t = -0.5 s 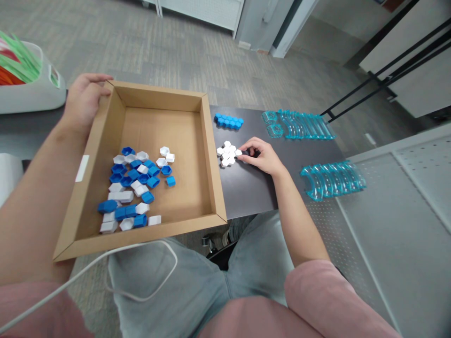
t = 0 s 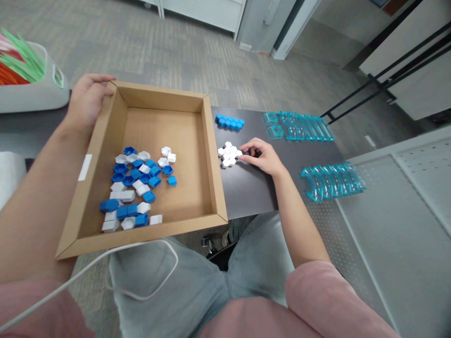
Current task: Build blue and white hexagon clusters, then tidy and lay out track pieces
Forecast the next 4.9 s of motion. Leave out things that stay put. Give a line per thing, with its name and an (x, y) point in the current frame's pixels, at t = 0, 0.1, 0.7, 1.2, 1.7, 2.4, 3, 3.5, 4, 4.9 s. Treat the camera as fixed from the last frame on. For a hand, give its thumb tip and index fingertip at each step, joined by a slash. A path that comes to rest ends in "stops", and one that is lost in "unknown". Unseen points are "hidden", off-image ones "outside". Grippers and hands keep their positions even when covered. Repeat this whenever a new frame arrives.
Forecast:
white hexagon piece: (156, 220) (156, 220) (156, 220) (141, 215) (244, 121) (247, 148) (248, 149) (246, 161) (242, 162) (238, 161)
left hand: (120, 93)/(114, 84) (120, 92)/(113, 84) (127, 95)/(116, 80) (109, 95)/(107, 76) (108, 97)/(106, 77) (104, 106)/(98, 75) (108, 104)/(104, 80) (109, 99)/(109, 83) (111, 97)/(111, 83) (107, 95)/(108, 81)
right hand: (237, 158)/(240, 152) (238, 156)/(241, 151) (213, 164)/(213, 163) (142, 218)/(148, 216) (236, 125)/(244, 122) (243, 155)/(248, 145) (244, 155)/(251, 148) (243, 164)/(250, 162) (239, 167)/(246, 163) (240, 164)/(239, 163)

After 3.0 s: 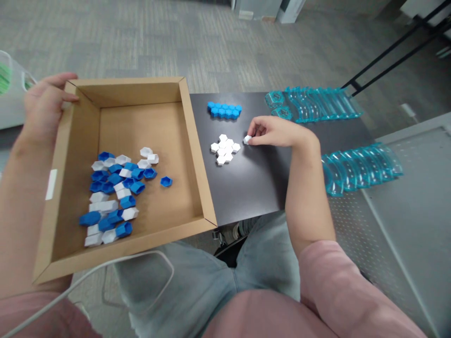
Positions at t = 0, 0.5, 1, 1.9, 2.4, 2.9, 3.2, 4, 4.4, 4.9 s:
white hexagon piece: (247, 140) (245, 155) (240, 158) (235, 156) stops
left hand: (83, 108)/(79, 81) (82, 102)/(80, 84) (86, 99)/(85, 83) (82, 98)/(81, 82) unknown
right hand: (243, 148)/(251, 139) (242, 159)/(250, 155) (237, 163)/(245, 157) (237, 159)/(237, 158) (239, 158)/(236, 157) (240, 156)/(237, 157) (241, 155)/(238, 158) (239, 156)/(238, 155) (243, 152)/(242, 147) (243, 151)/(240, 148)

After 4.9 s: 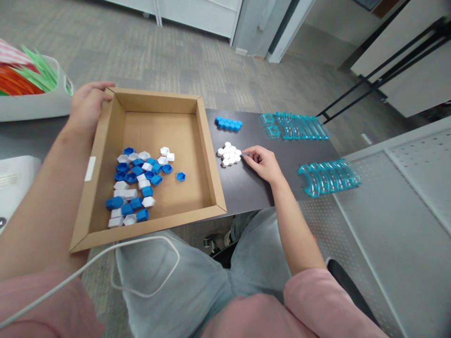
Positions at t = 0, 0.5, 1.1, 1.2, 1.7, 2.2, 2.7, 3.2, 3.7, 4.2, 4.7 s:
white hexagon piece: (171, 157) (171, 157) (171, 157) (171, 157) (171, 157) (171, 157) (169, 151) (193, 128) (248, 148) (244, 156) (241, 156)
left hand: (116, 100)/(115, 90) (116, 101)/(114, 88) (89, 90)/(84, 80) (76, 97)/(75, 85) (103, 165)/(102, 150) (102, 160)/(99, 144) (101, 157)/(106, 142) (99, 160)/(102, 143) (96, 165)/(95, 145) (84, 153)/(89, 144) (84, 155)/(88, 143)
right hand: (243, 157)/(240, 154) (243, 157)/(240, 155) (245, 162)/(243, 162) (243, 164)/(240, 164) (239, 162)/(233, 161) (244, 155)/(242, 158) (173, 153)/(169, 151) (192, 134)/(185, 129) (245, 153)/(246, 146) (245, 163)/(243, 155) (243, 162)/(242, 155)

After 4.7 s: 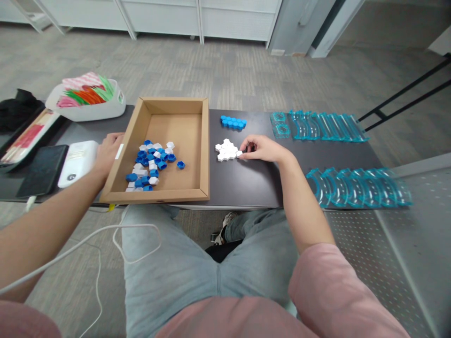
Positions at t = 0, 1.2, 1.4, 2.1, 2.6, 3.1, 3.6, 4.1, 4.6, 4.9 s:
white hexagon piece: (171, 145) (171, 145) (171, 145) (215, 118) (240, 140) (238, 144) stops
right hand: (238, 159)/(241, 153) (226, 137)/(232, 138) (181, 156)/(178, 152) (206, 124)/(211, 113) (236, 143)/(243, 139) (236, 145)/(238, 144) (234, 146)/(235, 145) (236, 141)/(235, 135) (212, 140)/(213, 140) (163, 178)/(158, 183)

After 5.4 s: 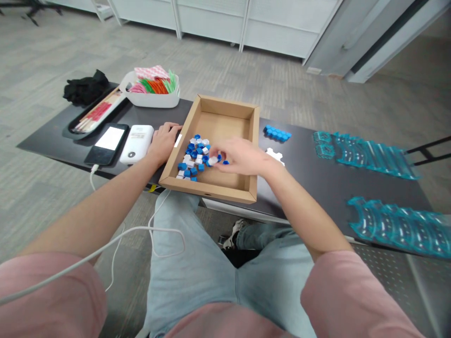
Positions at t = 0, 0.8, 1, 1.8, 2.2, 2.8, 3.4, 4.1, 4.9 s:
white hexagon piece: (212, 161) (274, 174) stops
white hexagon piece: (215, 151) (215, 151) (215, 151) (215, 151) (215, 151) (215, 151) (292, 141) (282, 175) (280, 171)
right hand: (218, 164)/(212, 160) (274, 177)/(271, 176) (274, 176)/(270, 174) (275, 175)/(271, 172) (276, 174)/(275, 172) (225, 152)/(215, 149) (282, 148)/(284, 140) (278, 175)/(281, 175) (279, 174)/(279, 173)

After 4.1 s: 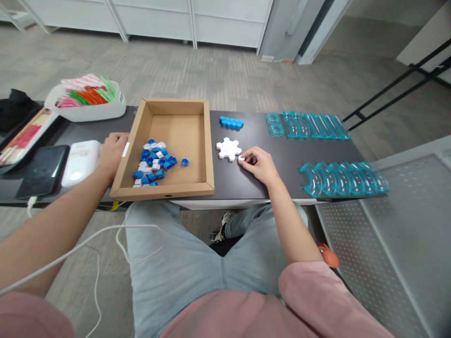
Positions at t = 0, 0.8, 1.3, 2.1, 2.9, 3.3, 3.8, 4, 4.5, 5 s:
white hexagon piece: hidden hidden hidden hidden hidden hidden hidden (159, 164) (161, 152) (250, 129)
right hand: (239, 161)/(241, 160) (239, 160)/(239, 159) (238, 161)/(240, 159) (236, 161)/(238, 158) (240, 161)/(238, 158) (240, 155)/(238, 155) (163, 161)/(157, 161) (162, 167)/(155, 165) (165, 155)/(154, 156) (243, 133)/(249, 128)

